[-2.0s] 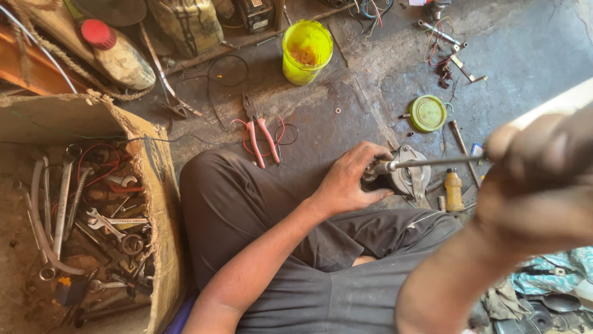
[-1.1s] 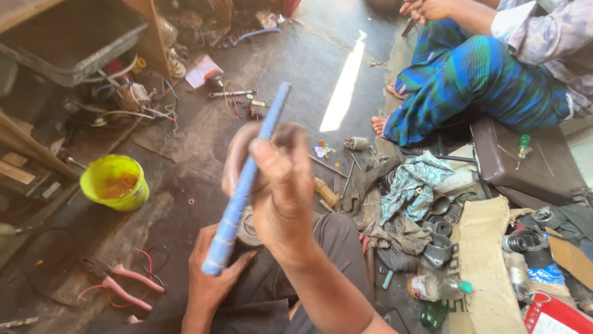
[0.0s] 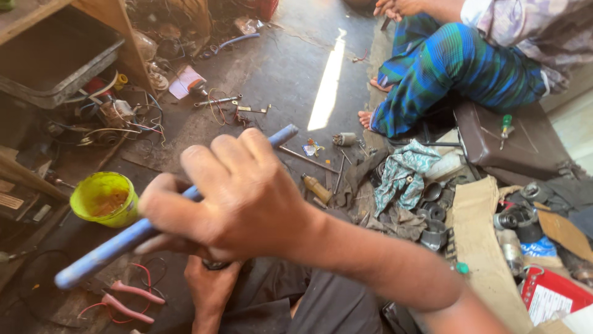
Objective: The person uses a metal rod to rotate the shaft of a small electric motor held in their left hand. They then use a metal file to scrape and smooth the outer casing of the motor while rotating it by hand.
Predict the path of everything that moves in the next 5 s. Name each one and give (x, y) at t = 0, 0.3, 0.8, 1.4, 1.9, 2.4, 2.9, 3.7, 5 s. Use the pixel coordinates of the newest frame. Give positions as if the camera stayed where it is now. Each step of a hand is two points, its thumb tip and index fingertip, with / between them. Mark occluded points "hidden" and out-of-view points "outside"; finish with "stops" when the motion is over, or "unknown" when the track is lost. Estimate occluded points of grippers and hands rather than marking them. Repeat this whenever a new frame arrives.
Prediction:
small electric starter motor: (216, 263) (246, 228) (255, 225) (257, 233) (261, 231) (261, 232) (261, 230) (252, 231) (253, 240)
blue T-handle socket wrench: (185, 199) (207, 168) (248, 169) (261, 185) (288, 180) (285, 179) (281, 177) (250, 167) (307, 125)
left hand: (244, 252)/(213, 233) (246, 249)/(227, 223) (261, 250)/(233, 210) (265, 252)/(235, 223) (270, 251)/(239, 222) (270, 249)/(240, 221) (271, 250)/(238, 222) (258, 251)/(229, 232) (260, 258)/(233, 234)
right hand: (139, 246)/(181, 199) (248, 199)/(219, 183) (297, 144)/(273, 126) (270, 180)/(256, 168) (319, 157)/(311, 152) (321, 156)/(322, 137) (308, 161)/(302, 144) (255, 184)/(269, 152) (328, 88)/(339, 93)

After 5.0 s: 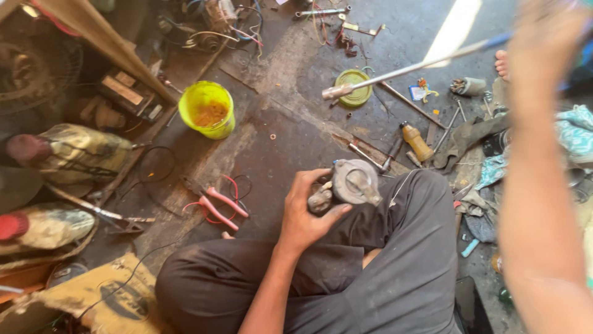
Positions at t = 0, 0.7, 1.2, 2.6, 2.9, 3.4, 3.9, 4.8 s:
small electric starter motor: (345, 186) (341, 188) (340, 177) (351, 179) (354, 183) (346, 185) (350, 184) (355, 178)
blue T-handle socket wrench: (440, 59) (360, 90) stops
ratchet wrench with red-black handle: (385, 167) (385, 167) (392, 147) (346, 123) (359, 145) (340, 141) (387, 110) (398, 112)
left hand: (348, 206)/(325, 175) (325, 203)/(314, 187) (343, 197)/(331, 147) (357, 201)/(345, 147) (361, 205)/(343, 150) (361, 206)/(336, 161) (357, 203)/(333, 172) (359, 199)/(335, 169)
right hand: (501, 6)/(510, 17) (382, 151)/(368, 132) (380, 132)/(376, 124) (400, 146)/(362, 142) (384, 159)/(361, 130) (354, 162)/(379, 142) (340, 121)/(371, 135) (347, 103)/(369, 126)

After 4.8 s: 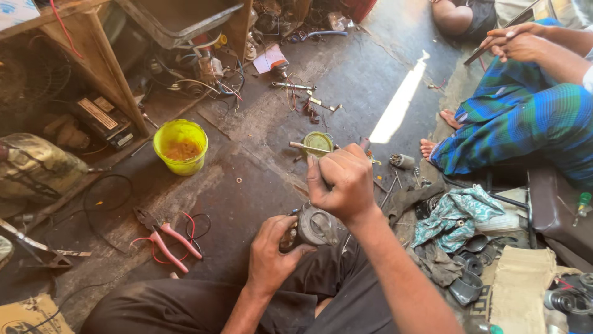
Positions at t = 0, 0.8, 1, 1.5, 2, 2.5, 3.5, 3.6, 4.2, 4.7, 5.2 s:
small electric starter motor: (310, 227) (309, 224) (318, 222) (309, 228) (309, 227) (312, 227) (316, 229) (316, 228) (309, 231) (288, 239) (261, 237)
ratchet wrench with red-black handle: (354, 162) (356, 170) (337, 171) (380, 234) (368, 200) (399, 210) (386, 209) (383, 203) (420, 211) (321, 202) (317, 201)
left hand: (312, 248)/(293, 217) (310, 236)/(293, 204) (320, 219)/(309, 185) (342, 251)/(337, 230) (344, 249)/(340, 231) (315, 264)/(296, 215) (323, 249)/(294, 221) (321, 248)/(293, 221) (304, 253)/(289, 218) (281, 245)/(272, 226) (252, 233)/(244, 228)
right hand: (311, 158)/(327, 180) (310, 186)/(324, 184) (329, 190)/(333, 178) (384, 249)/(378, 238) (373, 243)/(366, 233) (382, 242)/(370, 229) (342, 224)/(363, 240) (341, 220)/(363, 237) (405, 196)/(419, 205) (333, 199)/(336, 192) (338, 264)/(337, 253)

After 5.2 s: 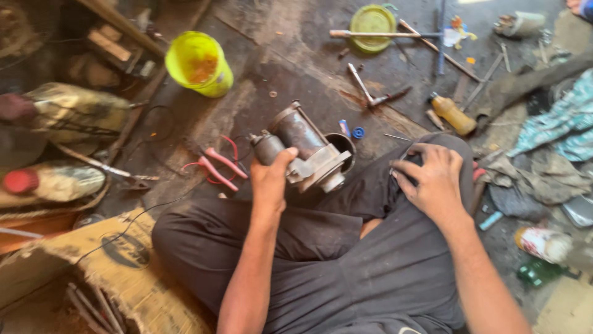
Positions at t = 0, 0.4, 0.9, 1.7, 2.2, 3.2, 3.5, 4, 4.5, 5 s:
small electric starter motor: (302, 151) (308, 146) (323, 151) (333, 151) (338, 158) (337, 160) (341, 161) (342, 161) (339, 157) (339, 157)
long metal T-handle rod: (449, 58) (449, 58) (449, 58) (462, 55) (510, 137) (422, 158) (419, 153) (421, 151) (413, 140) (423, 174)
left hand: (290, 148)/(283, 142) (304, 144)/(293, 134) (339, 179)/(316, 145) (314, 155)/(329, 129) (333, 175)/(336, 137) (321, 168)/(339, 133) (328, 178)/(343, 133) (321, 166)/(342, 130) (324, 171)/(340, 126) (332, 179)/(340, 127)
right hand: (397, 177)/(395, 164) (491, 105)/(502, 97) (336, 176)/(344, 126) (463, 73)/(478, 58) (573, 177)/(563, 178) (472, 171)/(477, 164) (468, 165)/(468, 156) (472, 141)/(475, 157) (465, 147)/(465, 153) (464, 188)/(481, 185)

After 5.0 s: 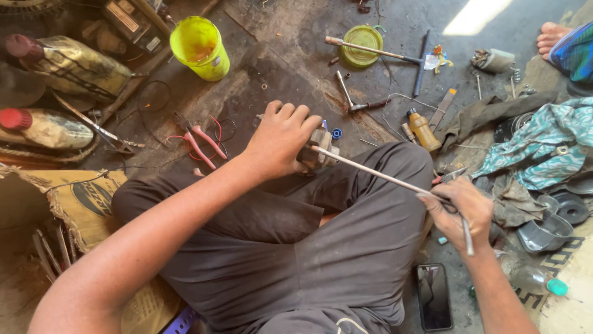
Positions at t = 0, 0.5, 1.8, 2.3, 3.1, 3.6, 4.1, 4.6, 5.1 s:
small electric starter motor: (313, 148) (311, 149) (310, 141) (284, 139) (319, 150) (310, 150) (325, 136) (301, 152) (302, 155)
long metal T-handle rod: (387, 177) (389, 173) (501, 154) (463, 129) hidden hidden (497, 141) stops
flat metal file: (440, 111) (440, 111) (440, 111) (440, 111) (440, 111) (443, 102) (562, 127) (362, 232) (345, 235)
left hand: (305, 169)/(318, 121) (309, 166)/(322, 122) (303, 153)/(306, 124) (291, 159)/(263, 138) (313, 171)/(298, 140) (307, 170)/(286, 139) (321, 157)/(315, 121) (301, 174)/(317, 147) (304, 176)/(321, 148)
right hand: (421, 194)/(436, 193) (435, 188)/(439, 179) (545, 151)/(549, 159) (478, 121)/(489, 116) (433, 117)/(446, 109) (431, 104)/(452, 110) (549, 122)/outside (358, 204)/(374, 169) (338, 213)/(349, 178)

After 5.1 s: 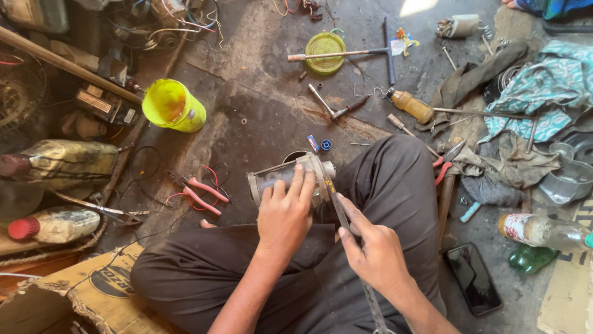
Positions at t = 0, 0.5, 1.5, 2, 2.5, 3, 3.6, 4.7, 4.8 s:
small electric starter motor: (292, 181) (289, 179) (292, 173) (291, 174) (300, 170) (289, 176) (285, 189) (293, 192) (297, 191)
flat metal file: (355, 250) (347, 238) (325, 226) (325, 237) (329, 210) (336, 220) (339, 240) (356, 236) (362, 241)
left hand: (300, 201)/(308, 170) (297, 204)/(304, 166) (293, 191)/(288, 155) (291, 190)/(291, 157) (291, 182)/(302, 157) (293, 195)/(306, 164) (299, 213)/(304, 190) (330, 217)/(320, 196) (324, 213)/(326, 198)
right hand: (342, 230)/(343, 192) (336, 219)/(337, 184) (316, 202)/(319, 167) (315, 220)/(317, 189) (324, 213)/(327, 182) (328, 206)/(333, 176) (330, 222)/(331, 189) (345, 210)/(343, 177) (352, 222)/(349, 187)

